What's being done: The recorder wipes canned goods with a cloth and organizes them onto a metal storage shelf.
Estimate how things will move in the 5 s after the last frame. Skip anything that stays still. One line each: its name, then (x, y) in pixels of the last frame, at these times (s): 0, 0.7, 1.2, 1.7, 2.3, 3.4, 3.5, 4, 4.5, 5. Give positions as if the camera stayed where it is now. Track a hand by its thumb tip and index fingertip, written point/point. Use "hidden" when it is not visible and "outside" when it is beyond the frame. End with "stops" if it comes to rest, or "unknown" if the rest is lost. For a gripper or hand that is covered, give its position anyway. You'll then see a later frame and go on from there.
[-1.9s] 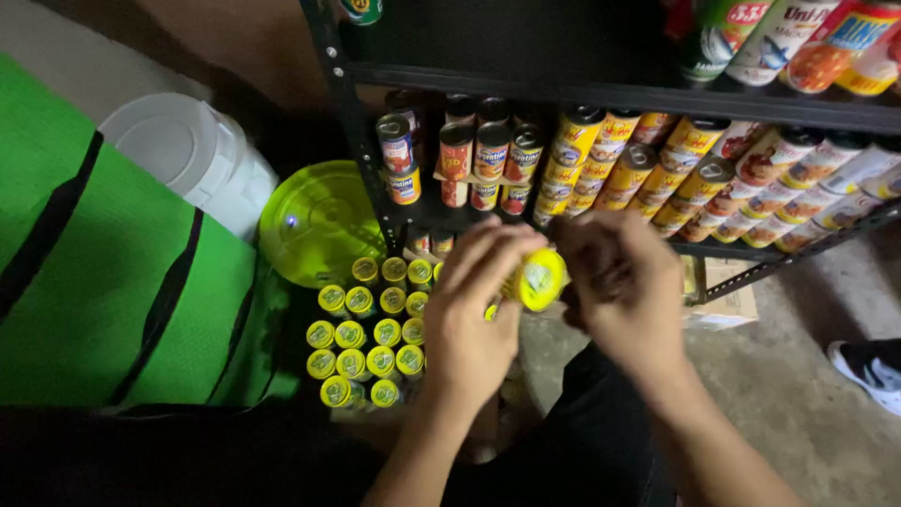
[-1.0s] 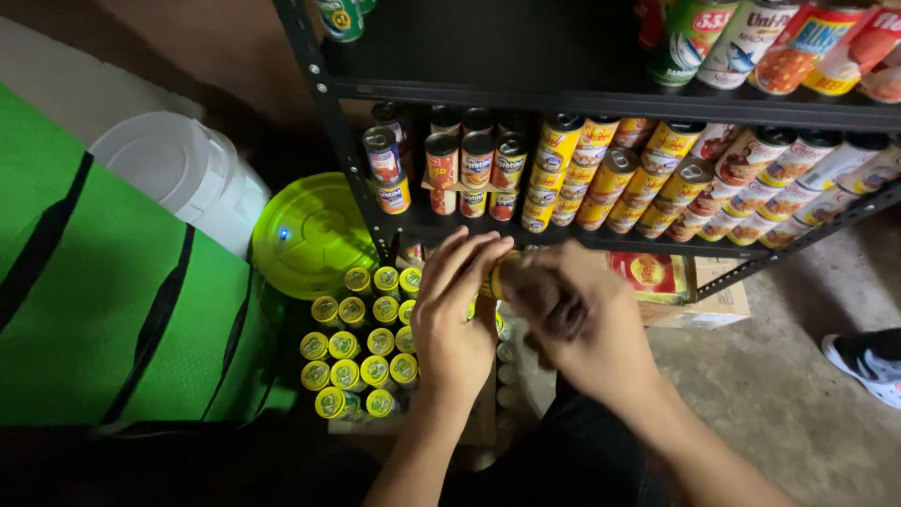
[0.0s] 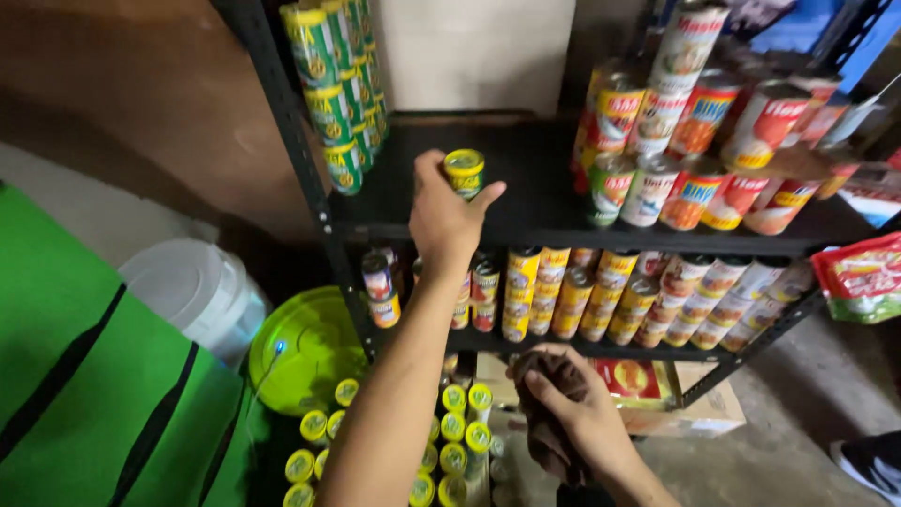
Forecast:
brown cloth: (552, 408) (451, 501) outside outside (512, 452) (529, 422) (507, 435) (498, 479) (512, 483) (529, 438)
green Mega sardines can with yellow lid: (463, 175) hidden hidden hidden hidden (458, 248) stops
green Mega sardines can with yellow lid: outside outside outside outside (426, 490) hidden hidden (489, 388) (496, 403) (491, 413)
left hand: (496, 191)/(440, 161) outside outside outside (394, 475)/(433, 460) (488, 418)/(508, 395) (467, 402)/(502, 390) (467, 379)/(466, 365) (463, 395)/(477, 385) (458, 409)/(491, 385)
right hand: (533, 376)/(526, 360) (406, 481)/(418, 452) outside outside (506, 459)/(517, 441) (525, 435)/(513, 377) (514, 455)/(505, 390) (498, 486)/(494, 434) (524, 501)/(501, 438) (517, 445)/(518, 385)

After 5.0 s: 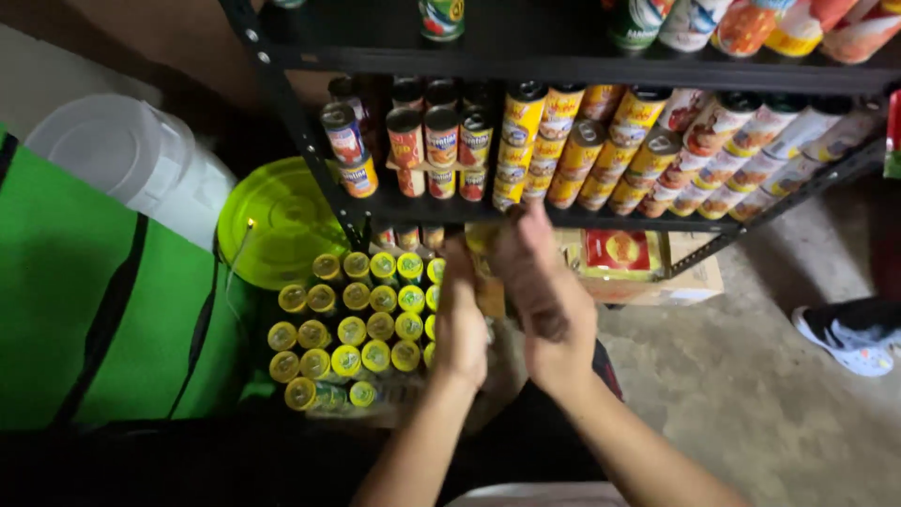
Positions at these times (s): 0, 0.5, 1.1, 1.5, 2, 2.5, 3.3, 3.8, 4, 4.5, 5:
brown cloth: (529, 282) (539, 293) (543, 283) (561, 287) (578, 304) (526, 284) (543, 261) (543, 283) (570, 268) (576, 264) outside
green Mega sardines can with yellow lid: (487, 261) (451, 239) (468, 255) (483, 254) (498, 276) (495, 274) (491, 270) (485, 250) (477, 239) (475, 181) outside
left hand: (451, 257)/(488, 233) (406, 232)/(465, 224) (460, 247)/(474, 237) (480, 260)/(478, 225) (512, 296)/(516, 235) (491, 297)/(511, 231) (479, 278)/(505, 231) (494, 279)/(492, 208) (512, 265)/(479, 202) (483, 208)/(452, 140) outside
right hand: (515, 290)/(520, 225) (528, 301)/(542, 252) (511, 302)/(534, 284) (532, 294)/(537, 274) (542, 306)/(552, 279) (508, 289)/(502, 254) (514, 279)/(549, 267) (524, 294)/(508, 259) (560, 262)/(565, 226) (525, 259)/(534, 218) outside

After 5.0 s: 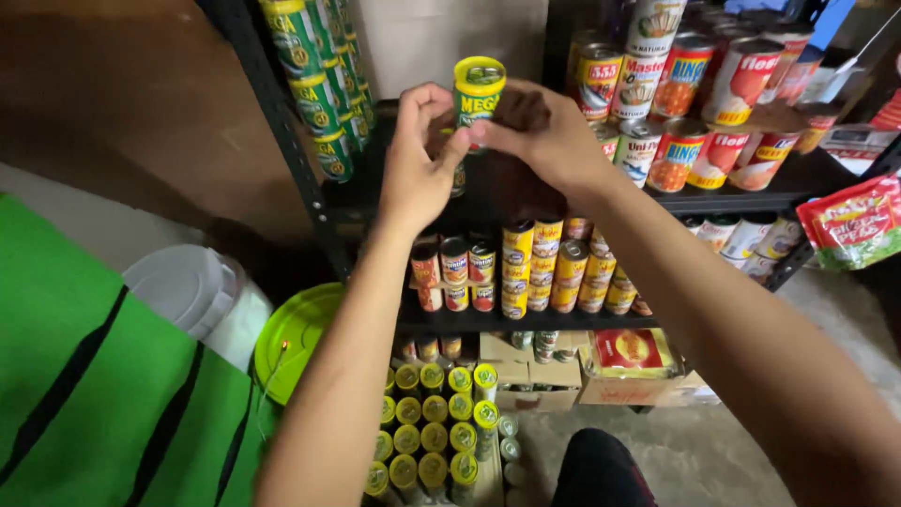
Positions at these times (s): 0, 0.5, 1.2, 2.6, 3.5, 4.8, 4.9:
brown cloth: (524, 141) (498, 145) (500, 153) (556, 396) (532, 458) (588, 403) (581, 414)
green Mega sardines can with yellow lid: (477, 99) (449, 100) (451, 100) (454, 131) stops
green Mega sardines can with yellow lid: hidden hidden hidden hidden outside (545, 389) (541, 368)
left hand: (473, 137)/(446, 99) (465, 172)/(428, 124) (475, 170)/(441, 135) (405, 269)/(386, 242) outside (529, 381)/(526, 343) (526, 369)/(534, 341)
right hand: (478, 137)/(481, 93) (448, 129)/(463, 100) (459, 134)/(459, 105) (555, 330)/(539, 362) (544, 422)/(526, 442) (570, 426)/(574, 377) (574, 442)/(570, 396)

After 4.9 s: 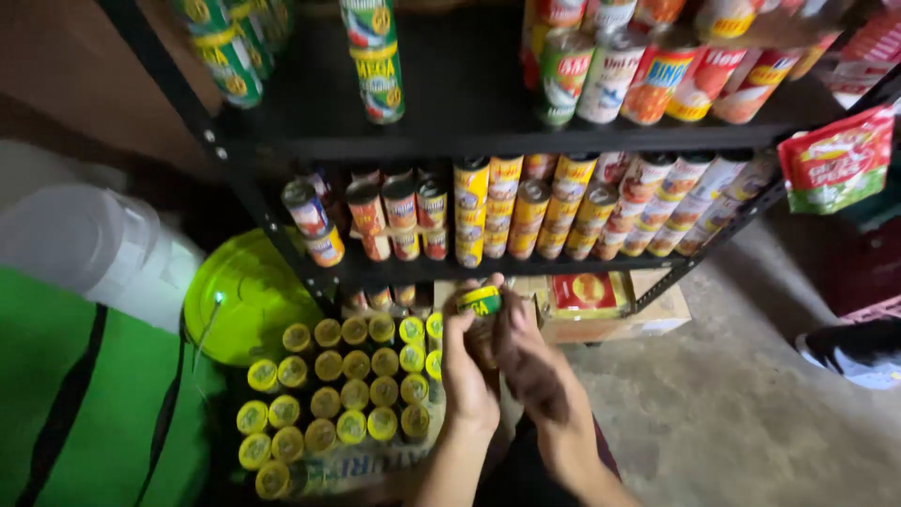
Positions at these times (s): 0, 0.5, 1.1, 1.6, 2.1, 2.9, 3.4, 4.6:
brown cloth: (524, 359) (492, 372) (423, 346) (397, 377) (477, 368) (532, 315) (509, 353) (523, 364)
green Mega sardines can with yellow lid: (481, 315) (466, 292) (406, 295) (377, 305) (444, 305) (504, 333) (503, 304) (483, 298)
left hand: (467, 316)/(477, 286) (446, 307)/(444, 269) (362, 297)/(402, 288) (348, 323)/(368, 293) (447, 315)/(424, 287) (468, 306)/(514, 295) (475, 309)/(510, 298) (480, 296)/(501, 299)
right hand: (516, 388)/(512, 342) (488, 394)/(476, 338) (432, 389)/(405, 317) (414, 410)/(379, 341) (466, 386)/(465, 321) (517, 347)/(519, 292) (500, 374)/(508, 325) (493, 371)/(508, 337)

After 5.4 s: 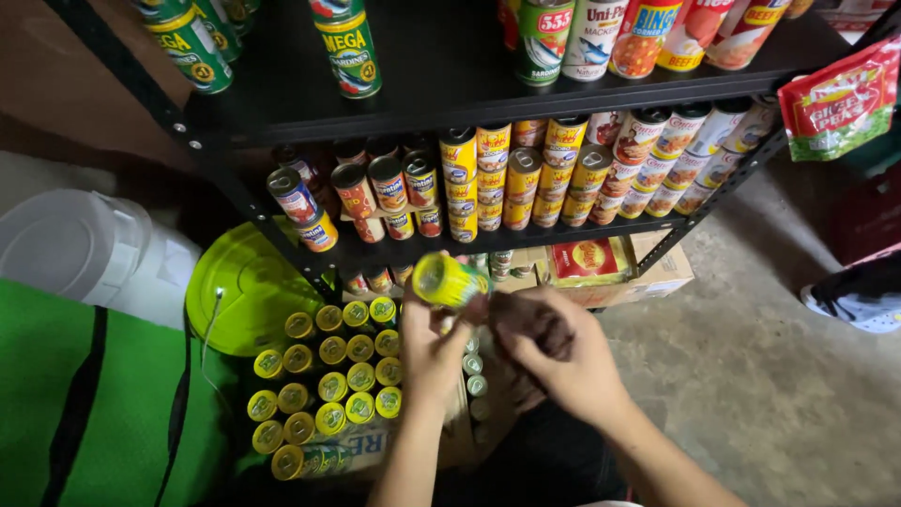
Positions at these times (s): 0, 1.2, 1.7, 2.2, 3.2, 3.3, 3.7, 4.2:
brown cloth: (529, 338) (527, 323) (518, 314) (508, 323) outside outside outside outside
green Mega sardines can with yellow lid: (335, 8) (335, 8) (335, 8) (335, 8) (335, 8) (335, 8) (335, 8) outside
green Mega sardines can with yellow lid: (450, 283) (456, 294) (460, 304) (465, 298) hidden hidden outside outside
left hand: (485, 309)/(447, 259) (462, 307)/(482, 268) (467, 314)/(476, 269) (472, 320)/(475, 273) outside outside outside (364, 54)/outside
right hand: (514, 346)/(507, 309) (503, 342)/(490, 305) (504, 334)/(495, 301) (484, 339)/(480, 326) outside outside outside (364, 14)/outside

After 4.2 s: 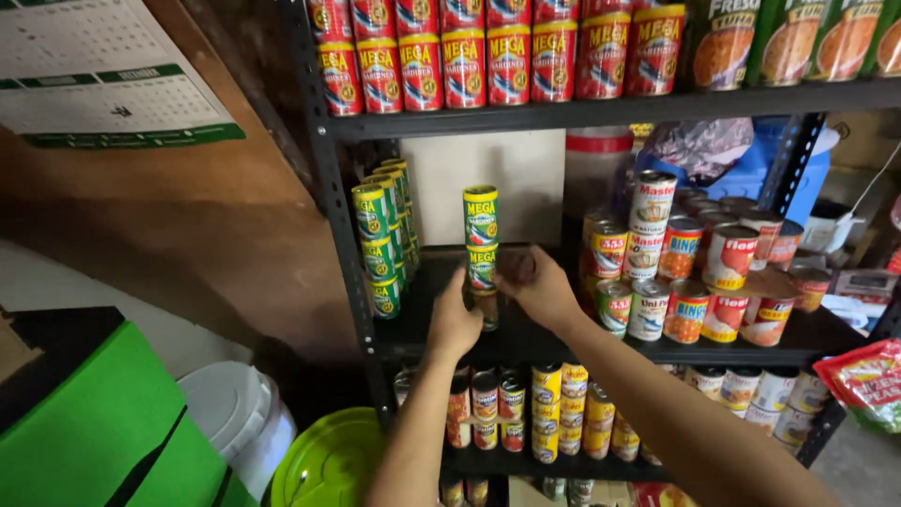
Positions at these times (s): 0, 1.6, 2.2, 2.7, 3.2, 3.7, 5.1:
brown cloth: (515, 273) hidden outside outside outside outside (513, 504)
green Mega sardines can with yellow lid: (484, 308) hidden hidden hidden (447, 309) stops
green Mega sardines can with yellow lid: (481, 268) hidden hidden hidden (444, 270) stops
left hand: (487, 305)/(468, 265) outside outside outside outside (523, 497)/(548, 486) outside/(498, 486)
right hand: (490, 283)/(527, 260) (525, 393)/(528, 390) outside outside outside/(535, 492) outside/(545, 461) outside/(500, 476)

